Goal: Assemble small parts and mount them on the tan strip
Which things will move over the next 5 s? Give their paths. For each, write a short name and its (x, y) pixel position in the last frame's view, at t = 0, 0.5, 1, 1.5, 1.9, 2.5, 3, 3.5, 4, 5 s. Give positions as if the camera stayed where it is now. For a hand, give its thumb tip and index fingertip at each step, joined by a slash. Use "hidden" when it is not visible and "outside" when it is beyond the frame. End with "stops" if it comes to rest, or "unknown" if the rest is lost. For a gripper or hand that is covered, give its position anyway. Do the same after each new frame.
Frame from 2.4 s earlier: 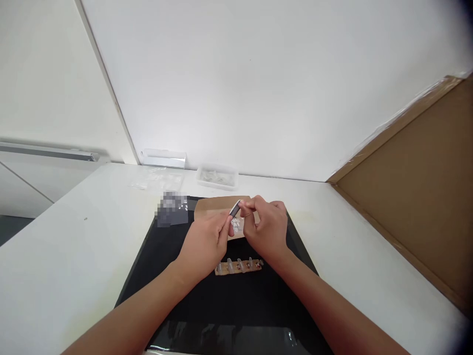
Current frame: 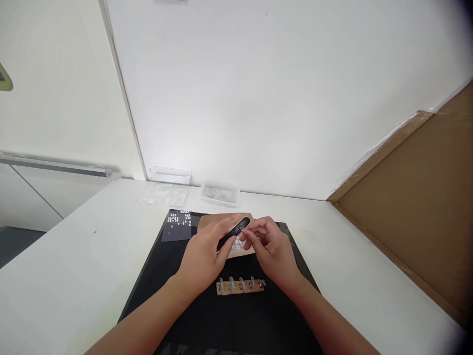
left hand: (234, 238)/(238, 216) (233, 239)/(239, 239) (232, 237)/(236, 240) (234, 235)/(239, 232) (232, 235)/(239, 228) (227, 235)/(234, 226) (227, 236)/(233, 228) (227, 238)/(234, 235) (227, 235)/(235, 234) (229, 236)/(235, 240)
right hand: (245, 229)/(250, 230) (241, 235)/(245, 239) (240, 239)/(242, 240) (239, 234)/(237, 230) (243, 234)/(241, 231) (241, 232)/(240, 230) (242, 230)/(240, 231) (245, 229)/(246, 237) (242, 227)/(243, 234) (240, 230)/(243, 239)

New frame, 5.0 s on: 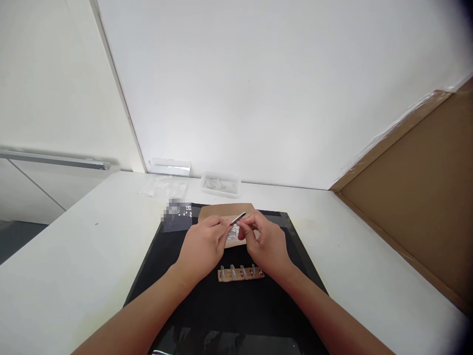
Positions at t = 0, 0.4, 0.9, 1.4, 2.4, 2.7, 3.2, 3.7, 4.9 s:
black nail file: (234, 222) (234, 219) (191, 202) (197, 211) (180, 231) stops
clear artificial nail tip: (238, 222) (239, 219) (241, 222) (239, 223) (242, 228) (245, 230) (244, 232) (270, 254) (266, 269)
left hand: (230, 226)/(236, 230) (230, 227)/(234, 226) (190, 207)/(190, 199) (203, 207)/(204, 204) (243, 228)/(242, 230) (248, 235)/(241, 235) (249, 236)/(241, 237) (242, 241)/(244, 240) (253, 276)/(248, 267)
right hand: (241, 219)/(244, 229) (243, 218)/(244, 227) (244, 224)/(248, 226) (242, 224)/(247, 226) (239, 234)/(248, 241) (240, 239)/(250, 234) (241, 247)/(244, 231) (269, 266)/(266, 249) (267, 286)/(262, 266)

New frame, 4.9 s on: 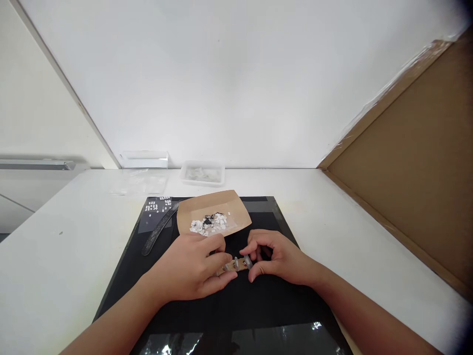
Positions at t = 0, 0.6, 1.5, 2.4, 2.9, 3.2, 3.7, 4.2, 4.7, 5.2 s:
left hand: (232, 274)/(229, 263) (229, 266)/(228, 262) (228, 262)/(223, 261) (228, 261)/(223, 260) (228, 261)/(221, 259) (228, 258)/(219, 258) (201, 231)/(183, 199) (204, 235)/(202, 214) (206, 237)/(218, 225) (212, 242)/(220, 223)
right hand: (248, 280)/(245, 259) (248, 281)/(244, 258) (247, 277)/(242, 257) (248, 279)/(242, 256) (253, 277)/(246, 257) (255, 272)/(253, 258) (265, 236)/(247, 227) (247, 287)/(233, 241) (249, 284)/(249, 263) (250, 271)/(251, 265)

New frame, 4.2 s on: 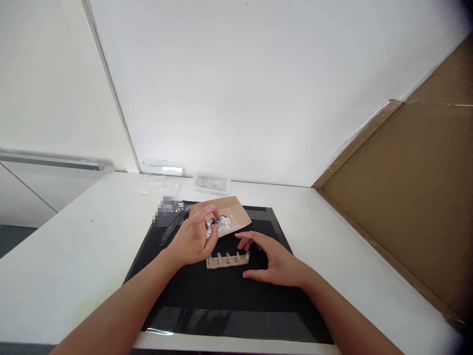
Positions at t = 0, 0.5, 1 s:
left hand: (215, 227)/(218, 207) (217, 230)/(227, 220) (221, 234)/(229, 218)
right hand: (247, 275)/(237, 237) (248, 272)/(250, 255) (249, 263)/(251, 258)

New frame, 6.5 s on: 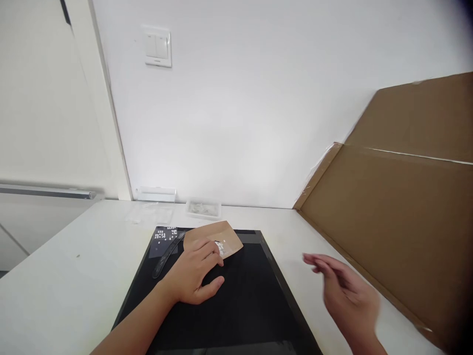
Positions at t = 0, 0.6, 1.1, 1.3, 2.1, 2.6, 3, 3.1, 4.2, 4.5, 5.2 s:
brown paper tray with scraps: (214, 243) (208, 241) (212, 244) (216, 247) (222, 251) stops
left hand: (220, 279)/(223, 268) (224, 276)/(227, 261) (204, 245)/(216, 230) (192, 242)/(199, 217) (197, 247)/(198, 235) (197, 249)/(201, 240) (197, 249)/(201, 240) (197, 248)/(201, 241) (194, 239)/(194, 234) (191, 239)/(193, 236) (191, 237)/(194, 238)
right hand: (322, 261)/(315, 255) (241, 248)/(233, 252) (240, 251)/(227, 245) (239, 256)/(225, 251) (255, 247)/(251, 225) (256, 244)/(258, 224) (248, 238)/(254, 222) (239, 229)/(245, 211) (213, 209)/(214, 206) unknown

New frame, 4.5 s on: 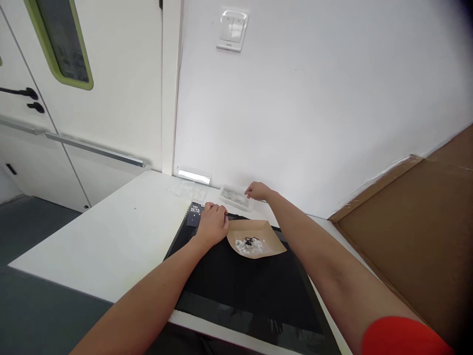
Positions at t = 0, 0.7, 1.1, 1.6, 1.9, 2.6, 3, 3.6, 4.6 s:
clear artificial nail tip: hidden (244, 190) (249, 217) (268, 240) (266, 242) (264, 246) (238, 212) (233, 211) (262, 236)
left hand: (225, 218)/(227, 216) (226, 216)/(228, 218) (241, 224)/(244, 222) (263, 242)/(271, 241) (264, 246)/(269, 244) (261, 247)/(260, 249) (236, 215)/(234, 215) (232, 212)/(230, 214) (257, 235)/(258, 238)

